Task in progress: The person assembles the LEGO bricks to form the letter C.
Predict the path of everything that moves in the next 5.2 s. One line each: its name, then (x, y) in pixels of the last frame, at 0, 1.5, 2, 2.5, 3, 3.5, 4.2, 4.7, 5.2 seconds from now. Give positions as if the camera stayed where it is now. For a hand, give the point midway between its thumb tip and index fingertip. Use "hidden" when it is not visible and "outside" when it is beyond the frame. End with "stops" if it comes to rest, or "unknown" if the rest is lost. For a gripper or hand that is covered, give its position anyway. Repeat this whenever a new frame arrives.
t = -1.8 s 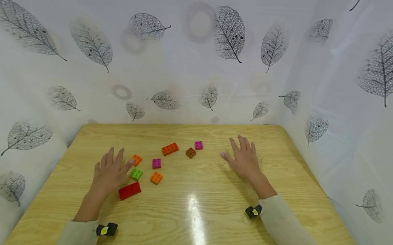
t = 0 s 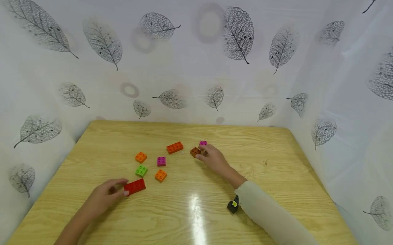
long dark red LEGO brick: (134, 186) (137, 188) (142, 189) (155, 192) (168, 191) (180, 188) (188, 184) (192, 182) (194, 180)
brown square LEGO brick: (195, 152) (196, 153) (197, 158) (202, 163) (206, 167) (207, 171) (207, 177) stops
left hand: (129, 186) (130, 190) (136, 191) (149, 193) (162, 192) (175, 188) (183, 184) (187, 181) (188, 179)
right hand: (196, 152) (195, 154) (197, 158) (201, 164) (205, 167) (207, 171) (207, 177) stops

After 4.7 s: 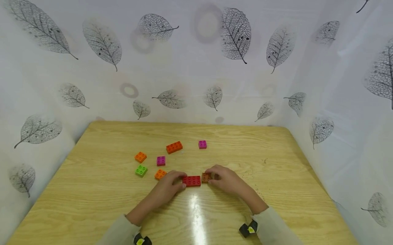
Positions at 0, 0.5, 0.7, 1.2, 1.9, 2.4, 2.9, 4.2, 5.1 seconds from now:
left hand: (186, 180) (187, 178) (187, 178) (187, 178) (188, 178) (188, 178) (187, 178) (161, 172) (160, 174)

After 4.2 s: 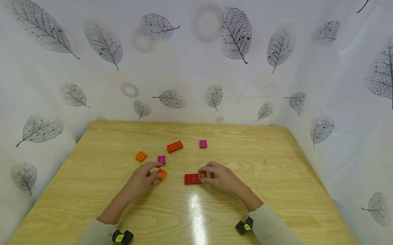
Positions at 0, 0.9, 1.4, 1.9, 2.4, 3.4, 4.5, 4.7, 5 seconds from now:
orange square LEGO brick: (161, 174) (163, 175) (165, 176) (172, 177) (181, 175) (185, 176) stops
left hand: (161, 171) (161, 173) (164, 174) (172, 177) (181, 174) (186, 177) (185, 177) (185, 177) (178, 171)

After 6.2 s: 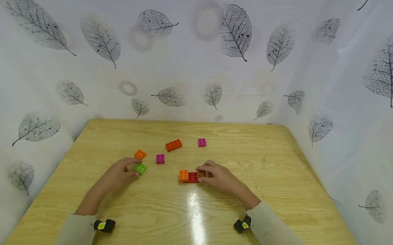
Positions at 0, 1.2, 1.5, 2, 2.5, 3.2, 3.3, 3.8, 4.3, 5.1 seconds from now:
lime green square LEGO brick: (140, 168) (150, 171) (156, 170) (172, 170) (180, 171) (183, 172) stops
left hand: (140, 167) (150, 170) (156, 170) (173, 170) (182, 172) (185, 173) (185, 173) (185, 173) (185, 173) (172, 163)

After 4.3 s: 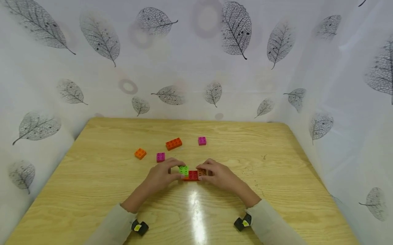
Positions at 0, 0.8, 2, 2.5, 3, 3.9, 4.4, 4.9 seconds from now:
magenta square LEGO brick: (160, 157) (160, 157) (160, 157) (161, 157) (163, 157) (179, 162) (182, 166) (183, 167)
left hand: (186, 171) (172, 162) (162, 156) (161, 157) (163, 157) (180, 163) (183, 166) (184, 167)

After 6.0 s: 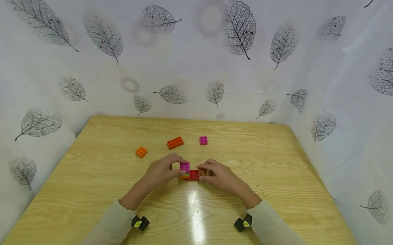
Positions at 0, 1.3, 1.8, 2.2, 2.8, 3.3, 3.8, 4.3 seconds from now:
orange square LEGO brick: (141, 152) (141, 152) (141, 152) (142, 152) (142, 152) (150, 153) (164, 157) (176, 160)
left hand: (186, 169) (165, 153) (144, 148) (142, 150) (142, 151) (150, 152) (164, 157) (177, 161)

